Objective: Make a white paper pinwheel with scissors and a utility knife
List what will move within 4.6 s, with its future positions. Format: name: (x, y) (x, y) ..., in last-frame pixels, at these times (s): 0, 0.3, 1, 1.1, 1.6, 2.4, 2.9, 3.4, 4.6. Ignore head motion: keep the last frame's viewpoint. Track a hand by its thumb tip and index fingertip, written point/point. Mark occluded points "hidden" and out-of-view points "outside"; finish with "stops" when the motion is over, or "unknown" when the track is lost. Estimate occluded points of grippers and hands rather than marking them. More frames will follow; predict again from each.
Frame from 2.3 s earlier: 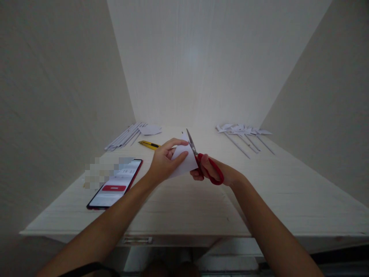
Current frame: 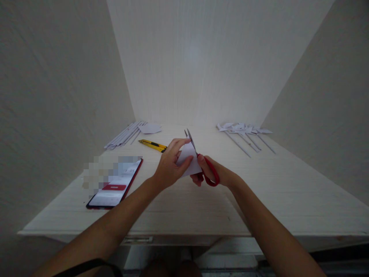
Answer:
red-handled scissors: (201, 160) (201, 160) (204, 153) (216, 146) (215, 157) (218, 165) (216, 170) stops
folded white paper: (189, 159) (188, 159) (186, 158) (184, 157) (166, 157) (151, 143) (136, 160) (171, 159) (194, 148)
left hand: (192, 157)/(192, 142) (191, 157)/(192, 143) (190, 154)/(188, 140) (187, 150)/(184, 140) (167, 138)/(172, 131) (137, 110)/(153, 118) (132, 124)/(144, 133) (165, 129)/(176, 134) (191, 145)/(190, 152)
right hand: (197, 156)/(198, 183) (196, 157)/(197, 182) (201, 147)/(202, 167) (207, 143)/(209, 158) (216, 160)/(217, 160) (219, 156)/(223, 154) (180, 166)/(177, 161) (210, 206)/(200, 183) (196, 148)/(195, 151)

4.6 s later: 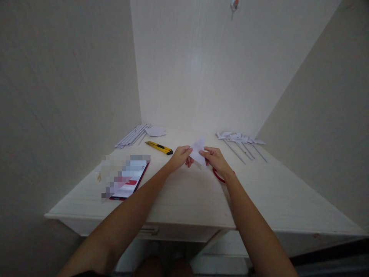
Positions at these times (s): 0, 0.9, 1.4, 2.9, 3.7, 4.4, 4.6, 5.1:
left hand: (196, 149)/(195, 155) (191, 148)/(194, 141) (191, 152)/(196, 140) (196, 152)/(196, 152) (196, 152)/(196, 153) (195, 150)/(195, 151) (195, 149)/(194, 145) (197, 149)/(197, 150)
right hand: (200, 152)/(199, 155) (207, 146)/(204, 147) (205, 147)/(203, 150) (206, 147)/(206, 148) stops

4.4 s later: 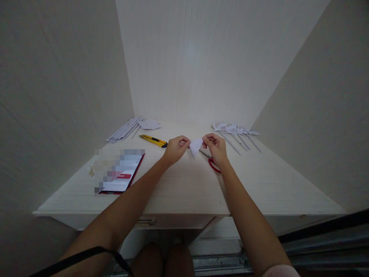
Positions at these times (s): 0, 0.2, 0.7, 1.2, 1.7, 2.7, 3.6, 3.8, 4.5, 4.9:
left hand: (190, 142)/(190, 142) (190, 141)/(189, 136) (192, 141)/(192, 142) (192, 140)/(193, 142) (190, 142)/(189, 142) (194, 150)/(190, 151) (190, 140)/(191, 141) (189, 140)/(191, 141) (190, 140)/(192, 140) (191, 144)/(194, 145)
right hand: (202, 138)/(203, 140) (201, 138)/(203, 140) (202, 137)/(203, 139) (202, 138)/(203, 139) (202, 138)/(203, 139) (202, 141)/(200, 143) (200, 138)/(201, 140) (201, 138)/(201, 140) (198, 141)/(198, 137) (193, 143)/(192, 143)

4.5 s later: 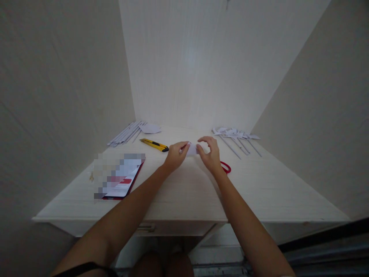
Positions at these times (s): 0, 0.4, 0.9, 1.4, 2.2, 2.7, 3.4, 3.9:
right hand: (198, 146)/(198, 142) (193, 148)/(192, 148) (193, 148)/(191, 146) (192, 149)/(192, 151) (196, 147)/(198, 150) stops

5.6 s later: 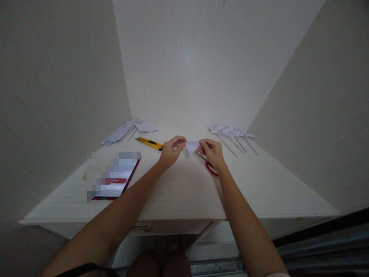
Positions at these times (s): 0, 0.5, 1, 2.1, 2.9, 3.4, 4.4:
left hand: (186, 144)/(186, 141) (188, 148)/(189, 146) (186, 153)/(190, 152) (186, 147)/(183, 139) (189, 147)/(188, 147) (185, 143)/(187, 144) (188, 144)/(183, 147)

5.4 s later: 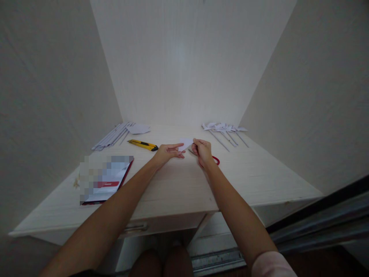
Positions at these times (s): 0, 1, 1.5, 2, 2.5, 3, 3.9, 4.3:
folded white paper: (185, 145) (180, 160) (182, 158) (182, 157) (184, 156) (196, 147) (174, 152) (175, 151)
left hand: (182, 153)/(183, 144) (187, 152)/(185, 167) (185, 154)/(182, 165) (184, 151)/(183, 163) (183, 152)/(175, 161) (177, 147)/(179, 151) (177, 143)/(178, 142) (177, 143)/(178, 143)
right hand: (196, 137)/(197, 145) (178, 151)/(177, 153) (180, 151)/(180, 153) (181, 149)/(182, 152) (183, 148)/(183, 152) (196, 139)/(196, 143) (177, 150)/(181, 151) (178, 148)/(177, 154)

